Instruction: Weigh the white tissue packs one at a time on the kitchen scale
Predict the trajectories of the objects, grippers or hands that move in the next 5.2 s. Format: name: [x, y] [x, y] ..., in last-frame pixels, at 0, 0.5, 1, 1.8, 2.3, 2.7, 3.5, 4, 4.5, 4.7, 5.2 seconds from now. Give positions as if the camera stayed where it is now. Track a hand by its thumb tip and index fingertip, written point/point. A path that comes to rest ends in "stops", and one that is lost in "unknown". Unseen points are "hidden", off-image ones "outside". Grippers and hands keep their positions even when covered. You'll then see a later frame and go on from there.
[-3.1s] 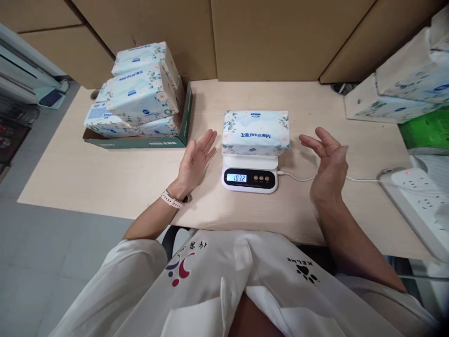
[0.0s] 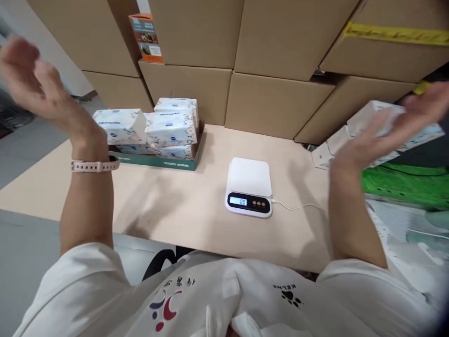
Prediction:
white floral tissue pack: [375, 117] [370, 117] [367, 117] [259, 167] stops

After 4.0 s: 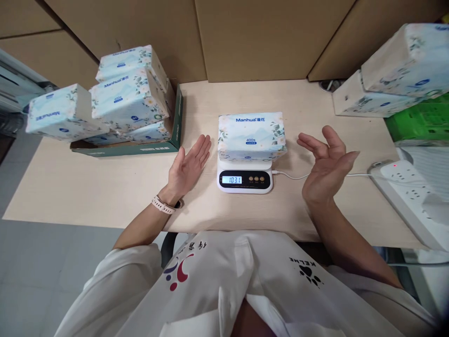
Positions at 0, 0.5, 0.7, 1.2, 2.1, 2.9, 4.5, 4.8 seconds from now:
white floral tissue pack: [252, 137] [252, 137] [252, 137] [252, 137] [252, 137] [252, 137] [90, 69] [83, 60]
left hand: [182, 143]/[209, 133] [182, 143]/[210, 133] [182, 142]/[210, 133] [182, 144]/[211, 135] [186, 145]/[213, 135] [186, 145]/[210, 134] [30, 54]/[11, 40] unknown
right hand: [374, 159]/[322, 128] [375, 158]/[321, 128] [376, 158]/[321, 128] [368, 149]/[312, 129] [335, 144]/[288, 141] [331, 145]/[286, 142] [120, 86]/[122, 37] outside

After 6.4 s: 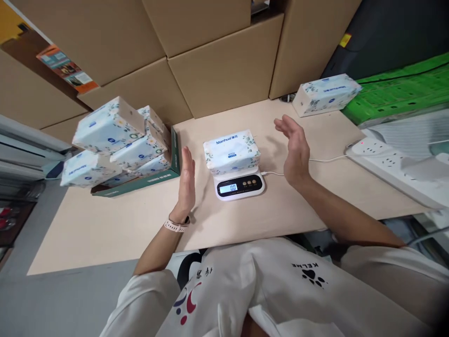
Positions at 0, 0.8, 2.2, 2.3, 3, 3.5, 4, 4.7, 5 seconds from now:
left hand: [183, 169]/[185, 145] [185, 176]/[196, 153] [187, 175]/[201, 155] unknown
right hand: [294, 134]/[278, 116] [292, 150]/[274, 135] [292, 145]/[269, 151] [294, 146]/[271, 150] [291, 145]/[267, 145] [284, 146]/[264, 143] [285, 144]/[263, 144] stops

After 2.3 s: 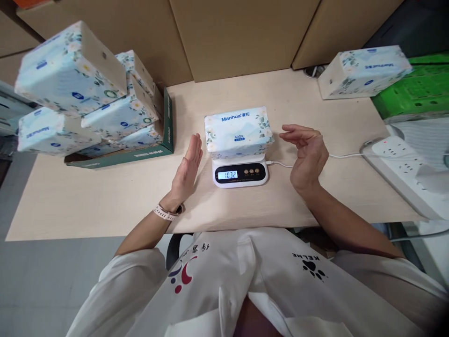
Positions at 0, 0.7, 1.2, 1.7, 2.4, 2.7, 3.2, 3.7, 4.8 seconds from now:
white floral tissue pack: [238, 133] [238, 133] [238, 133] [238, 133] [238, 133] [238, 133] [238, 133] [147, 135] [21, 110]
right hand: [322, 138]/[287, 139] [317, 137]/[284, 131] [308, 136]/[280, 128] [311, 134]/[278, 129] [307, 135]/[273, 128] [306, 137]/[274, 127] [304, 133]/[276, 124] [190, 185]/[189, 118] [55, 244]/[10, 217]

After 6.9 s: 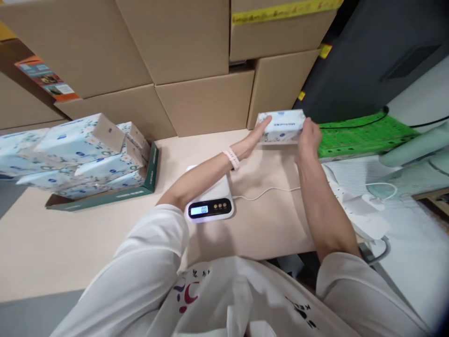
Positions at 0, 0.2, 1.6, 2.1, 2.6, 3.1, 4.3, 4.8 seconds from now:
white floral tissue pack: hidden [256, 128] [208, 175] [208, 175] [208, 175] [208, 175] [191, 179] [115, 218]

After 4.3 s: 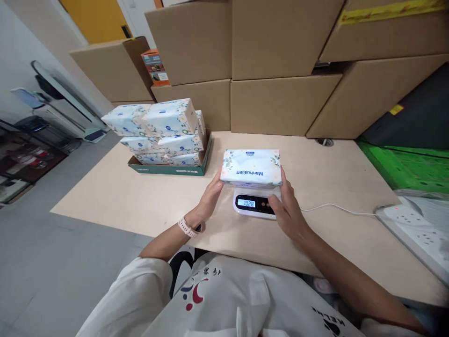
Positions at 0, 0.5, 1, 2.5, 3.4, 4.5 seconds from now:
white floral tissue pack: [251, 168] [175, 184] stops
left hand: [223, 179]/[231, 161] [152, 186]/[160, 185] [144, 130]/[143, 125] [225, 170]/[228, 158] [220, 168]/[229, 160] [222, 168]/[231, 161]
right hand: [265, 194]/[277, 164] [176, 209]/[192, 178] [182, 135]/[201, 87] [320, 177]/[312, 155] [326, 182]/[303, 161] [321, 185]/[297, 165]

